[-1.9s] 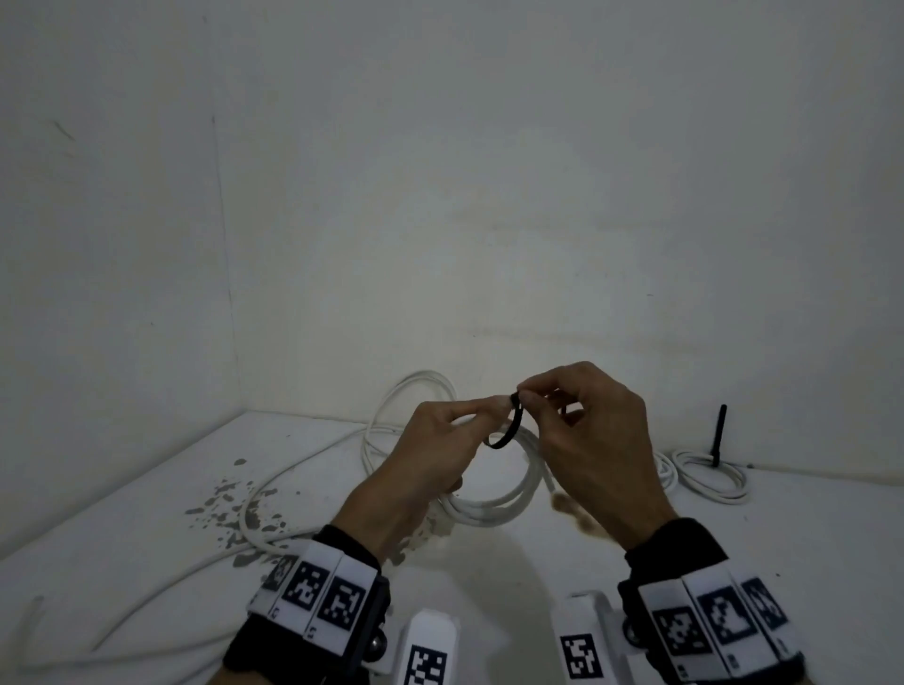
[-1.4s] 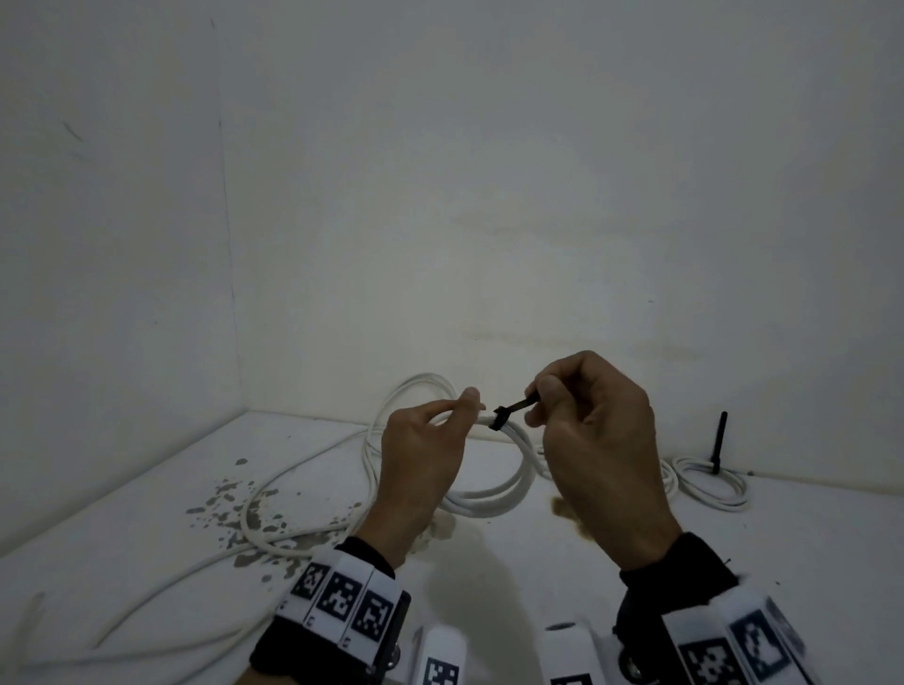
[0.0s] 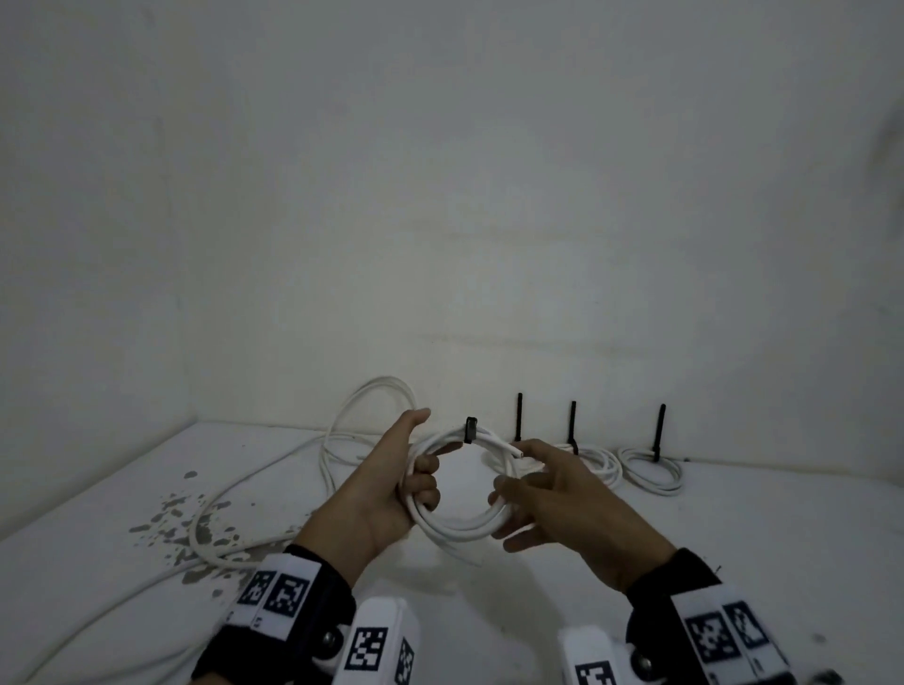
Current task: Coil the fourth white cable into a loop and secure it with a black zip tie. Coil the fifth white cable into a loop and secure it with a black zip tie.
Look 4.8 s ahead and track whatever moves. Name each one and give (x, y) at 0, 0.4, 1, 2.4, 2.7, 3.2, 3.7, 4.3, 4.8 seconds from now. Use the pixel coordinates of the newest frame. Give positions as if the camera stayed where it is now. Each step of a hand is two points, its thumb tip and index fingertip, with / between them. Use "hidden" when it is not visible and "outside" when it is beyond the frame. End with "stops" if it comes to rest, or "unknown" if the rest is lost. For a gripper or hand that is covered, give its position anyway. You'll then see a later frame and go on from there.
coiled white cable: (460, 484) (539, 480) (581, 420) (507, 445) stops
black zip tie: (470, 429) (551, 441) (594, 398) (526, 419) stops
white cable: (328, 452) (328, 452) (328, 452) (328, 452) (328, 452) (318, 538) (355, 254) (485, 218) (512, 356)
left hand: (430, 413)/(458, 445) (497, 470)/(508, 480) (543, 416)/(547, 427) (460, 421)/(456, 439) (399, 427)/(404, 442) (251, 532)/(254, 528) (255, 431)/(246, 407) (340, 240)/(351, 276) (419, 309)/(438, 294)
right hand: (493, 476)/(489, 464) (564, 489)/(564, 483) (600, 436)/(599, 443) (547, 443)/(556, 439) (452, 449)/(449, 454) (305, 570)/(301, 545) (399, 236)/(401, 257) (495, 288)/(484, 316) (519, 422)/(503, 421)

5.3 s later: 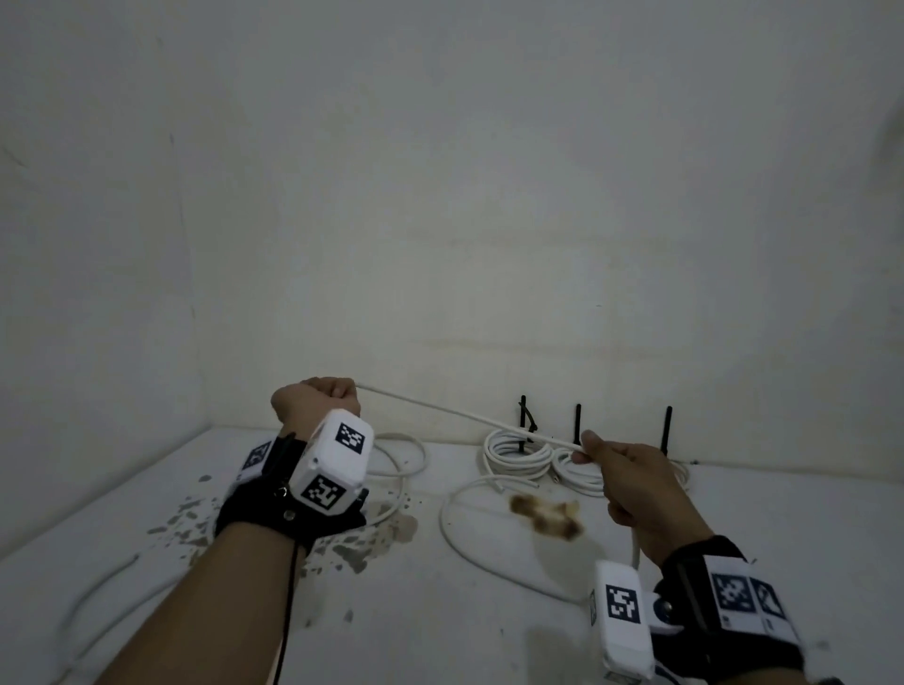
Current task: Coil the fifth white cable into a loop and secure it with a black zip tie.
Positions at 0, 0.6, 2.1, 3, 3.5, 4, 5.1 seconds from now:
white cable: (494, 424) (476, 462) (455, 410) (404, 422) (399, 432) (424, 409) (445, 462)
left hand: (315, 401)/(303, 394) (465, 411)/(481, 423) (347, 357)/(338, 402) (328, 369)/(328, 408) (334, 367)/(337, 408) (368, 360)/(357, 408) (430, 386)/(408, 432)
right hand: (584, 430)/(574, 463) (489, 426)/(511, 454) (541, 432)/(526, 454) (462, 477)/(451, 462) (454, 481)/(450, 487) (504, 460)/(488, 453) (492, 482)/(478, 464)

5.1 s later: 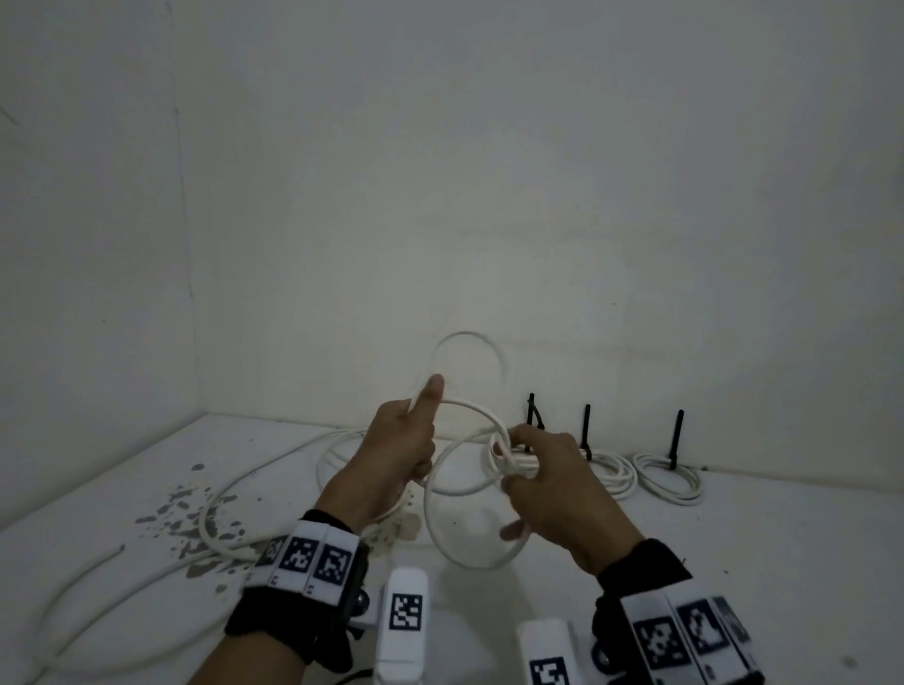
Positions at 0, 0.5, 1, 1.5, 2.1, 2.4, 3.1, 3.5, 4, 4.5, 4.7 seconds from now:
white cable: (473, 452) (432, 414) (394, 405) (422, 442) (495, 470) (496, 474) (485, 484) (475, 450) (477, 442) (493, 441) (502, 437)
left hand: (444, 375)/(420, 423) (328, 367)/(327, 406) (295, 379)/(288, 397) (413, 374)/(418, 401) (504, 403)/(503, 448) (512, 403)/(486, 445) (492, 410)/(464, 449) (441, 377)/(419, 414) (449, 369)/(432, 418) (470, 363)/(453, 408) (477, 366)/(463, 414)
right hand: (506, 480)/(492, 460) (604, 434)/(593, 422) (514, 466)/(504, 460) (428, 467)/(430, 484) (522, 396)/(510, 412) (522, 389)/(528, 409) (601, 366)/(580, 393) (544, 423)/(520, 407) (515, 383)/(516, 374) (491, 438)/(492, 420) (536, 434)/(516, 424)

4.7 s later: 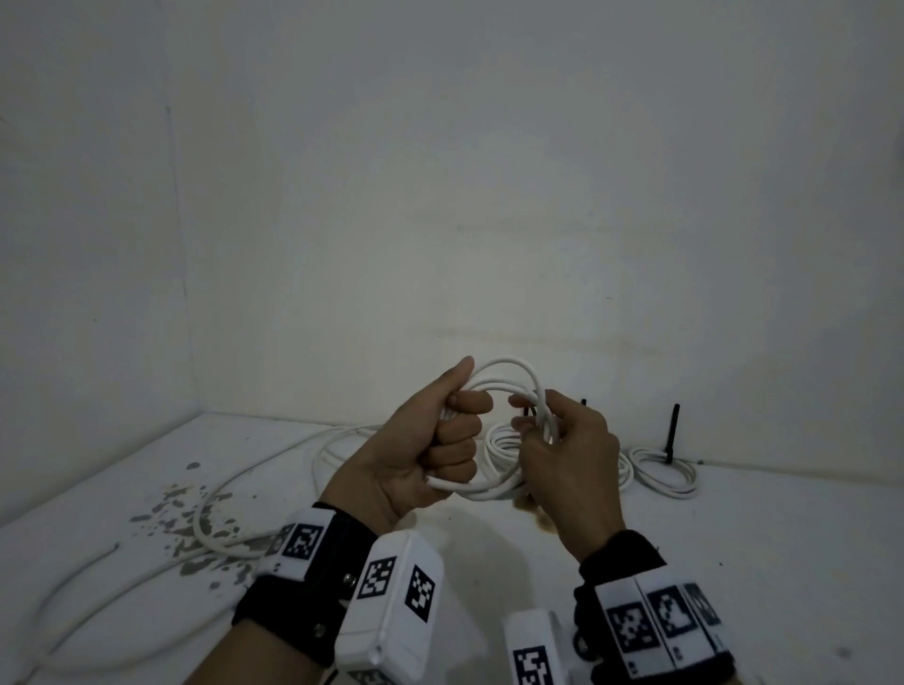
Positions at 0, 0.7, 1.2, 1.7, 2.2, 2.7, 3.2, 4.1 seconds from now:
white cable: (494, 431) (448, 424) (415, 401) (440, 397) (446, 399) (441, 398) (468, 474) (478, 503)
left hand: (468, 361)/(454, 408) (418, 362)/(392, 398) (359, 365)/(355, 393) (388, 343)/(406, 377) (403, 341)/(441, 375) (376, 345)/(420, 379) (433, 346)/(459, 435) (486, 375)/(475, 426)
right hand: (529, 428)/(509, 418) (527, 389)/(552, 430) (502, 431)/(487, 422) (438, 454)/(454, 453) (435, 447)/(441, 440) (440, 435)/(423, 420) (467, 399)/(475, 387) (499, 424)/(493, 435)

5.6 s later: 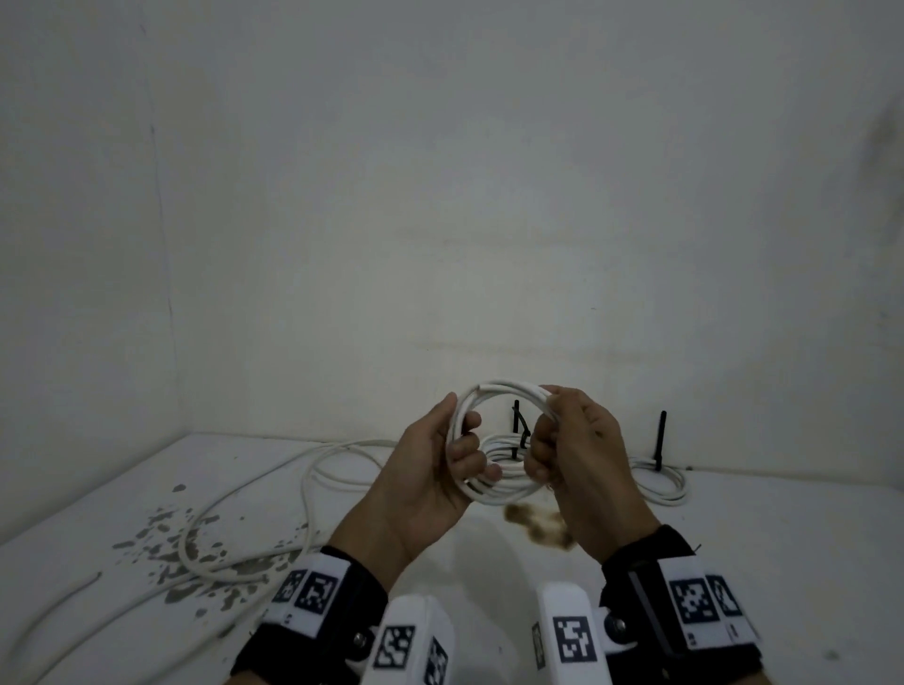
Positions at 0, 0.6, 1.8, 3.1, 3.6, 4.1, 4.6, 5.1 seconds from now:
white cable: (500, 442) (476, 452) (564, 550) (642, 574) (501, 560) (443, 523) (459, 510) (461, 504)
black zip tie: hidden hidden hidden (704, 532) (504, 484) (436, 470) (485, 453) (482, 465)
left hand: (455, 394)/(478, 423) (452, 399)/(407, 437) (555, 468)/(547, 502) (638, 496)/(641, 535) (493, 473)/(491, 508) (440, 458)/(448, 464) (470, 453)/(489, 452) (474, 454)/(491, 460)
right hand: (552, 399)/(531, 402) (518, 417)/(495, 412) (652, 509)/(666, 541) (717, 522)/(728, 539) (507, 510)/(501, 510) (434, 497)/(439, 499) (492, 451)/(485, 439) (484, 460)/(476, 454)

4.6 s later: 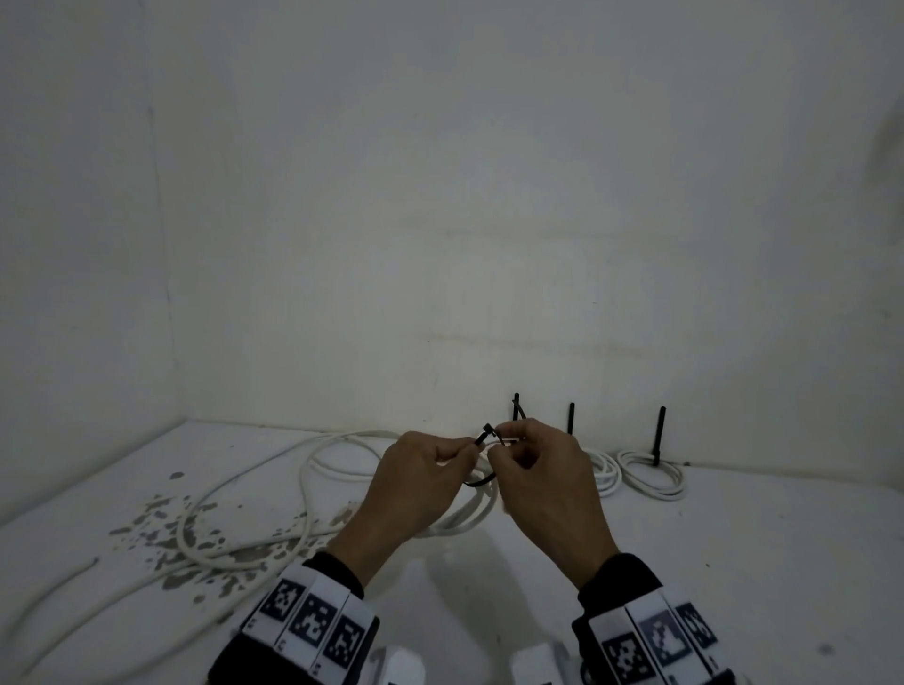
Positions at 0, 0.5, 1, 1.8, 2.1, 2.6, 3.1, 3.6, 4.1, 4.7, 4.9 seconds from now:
white cable: (459, 501) (461, 495) (478, 500) (428, 514) (467, 497) (473, 488) (466, 487) (501, 473) (504, 481) (601, 490) (641, 472)
black zip tie: (486, 445) (483, 457) (500, 445) (490, 436) (485, 432) (475, 450) (478, 421) (519, 410) (516, 421) (602, 432) (649, 421)
left hand: (471, 445)/(490, 445) (475, 446)/(492, 452) (483, 429)/(500, 446) (438, 418)/(433, 469) (448, 415)/(444, 471) (447, 413)/(444, 453) (450, 391)/(440, 417) (458, 393)/(473, 450) (469, 413)/(478, 452) (557, 445)/(578, 469) (599, 446)/(611, 461)
right hand: (494, 443)/(487, 431) (486, 452)/(478, 446) (527, 412)/(527, 432) (434, 457)/(439, 485) (508, 388)/(497, 417) (510, 366)/(496, 396) (496, 412)/(473, 451) (533, 410)/(517, 443) (530, 421)/(514, 449) (641, 487)/(631, 484) (686, 477)/(677, 476)

